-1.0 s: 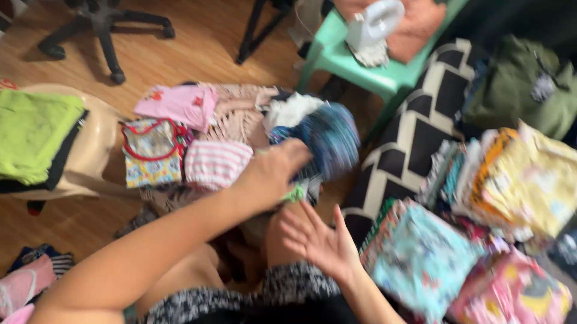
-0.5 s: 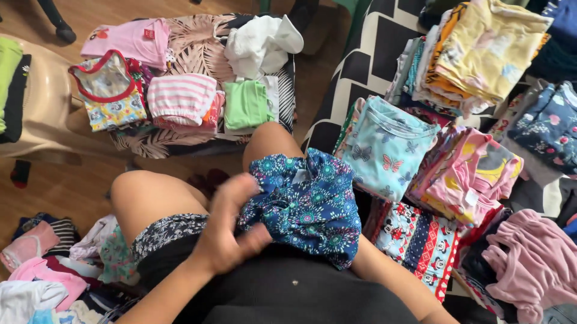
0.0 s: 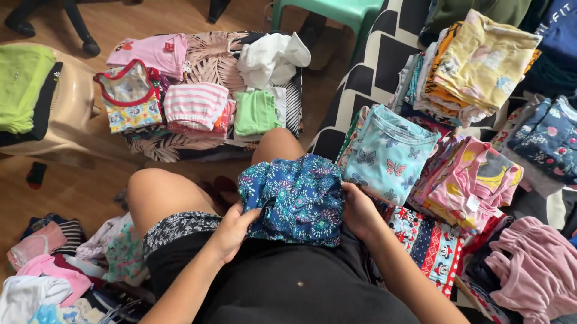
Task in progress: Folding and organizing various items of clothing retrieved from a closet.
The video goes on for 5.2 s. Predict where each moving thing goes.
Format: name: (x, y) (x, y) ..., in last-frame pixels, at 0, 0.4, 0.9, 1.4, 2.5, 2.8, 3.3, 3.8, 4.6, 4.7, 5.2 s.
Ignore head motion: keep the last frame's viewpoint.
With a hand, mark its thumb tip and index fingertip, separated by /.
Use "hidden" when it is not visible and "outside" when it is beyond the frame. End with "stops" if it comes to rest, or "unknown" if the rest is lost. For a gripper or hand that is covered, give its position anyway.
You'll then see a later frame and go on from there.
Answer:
blue floral-print garment: (292, 200) (290, 198) (269, 203) (245, 197) (246, 209) (251, 205) (227, 211) (150, 252) (146, 255) (131, 259) (247, 223)
left hand: (258, 206)/(267, 198) (266, 206)/(280, 198) (201, 216)/(215, 205) (183, 200)/(199, 189) (164, 266)/(173, 254) (190, 247)/(146, 224) (122, 232)/(135, 218) outside outside outside (195, 242)/(191, 218)
right hand: (336, 180)/(323, 178) (297, 213)/(295, 181) (354, 175)/(330, 173) (327, 207)/(335, 192) (330, 197)/(330, 181) (285, 155)/(279, 130) (282, 143)/(280, 133) (332, 211)/(326, 208) (336, 229)/(319, 217) (320, 219)/(305, 205) (234, 210)/(223, 217)

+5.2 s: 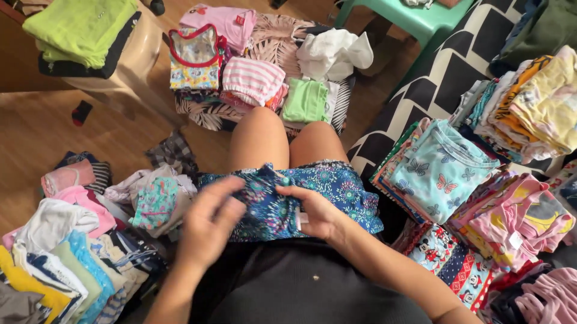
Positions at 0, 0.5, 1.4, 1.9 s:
left hand: (239, 207)/(237, 184) (204, 194)/(208, 196) (191, 227)/(194, 225) (184, 200)/(202, 201)
right hand: (278, 187)/(266, 191) (268, 198)/(263, 176) (248, 229)/(244, 218) (245, 232)/(234, 213)

